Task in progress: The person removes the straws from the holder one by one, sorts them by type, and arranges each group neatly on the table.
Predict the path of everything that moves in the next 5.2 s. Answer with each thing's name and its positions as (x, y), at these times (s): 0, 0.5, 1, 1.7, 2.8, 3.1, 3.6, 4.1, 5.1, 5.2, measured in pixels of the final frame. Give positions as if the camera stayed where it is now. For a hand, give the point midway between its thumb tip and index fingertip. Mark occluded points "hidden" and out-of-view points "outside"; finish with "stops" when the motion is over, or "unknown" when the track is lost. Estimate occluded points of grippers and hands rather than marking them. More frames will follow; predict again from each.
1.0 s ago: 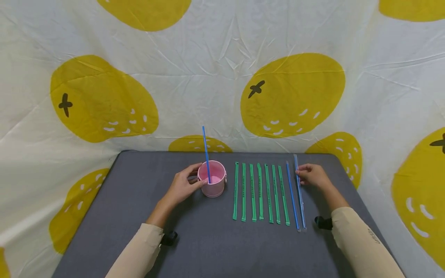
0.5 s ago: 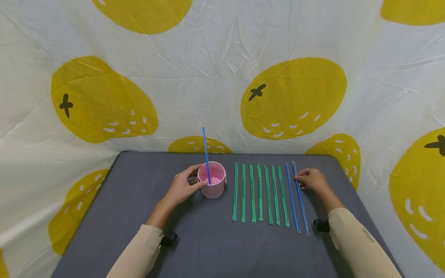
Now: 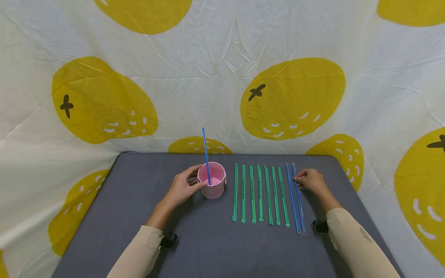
blue wrapped straw: (207, 158) (207, 158) (207, 158) (207, 158) (207, 158) (207, 158) (207, 157) (212, 148) (256, 136) (262, 139)
right hand: (301, 180) (301, 180) (303, 173) (266, 152) (211, 146) (206, 148) (206, 148) (213, 137) (262, 123) (268, 124)

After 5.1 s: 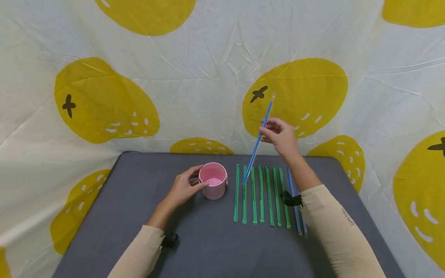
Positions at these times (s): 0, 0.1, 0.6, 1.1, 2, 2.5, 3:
blue wrapped straw: (259, 139) (264, 141) (290, 157) (306, 179) (310, 194) (310, 201) (306, 201)
right hand: (265, 125) (270, 127) (295, 142) (310, 158) (314, 177) (312, 186) (309, 188)

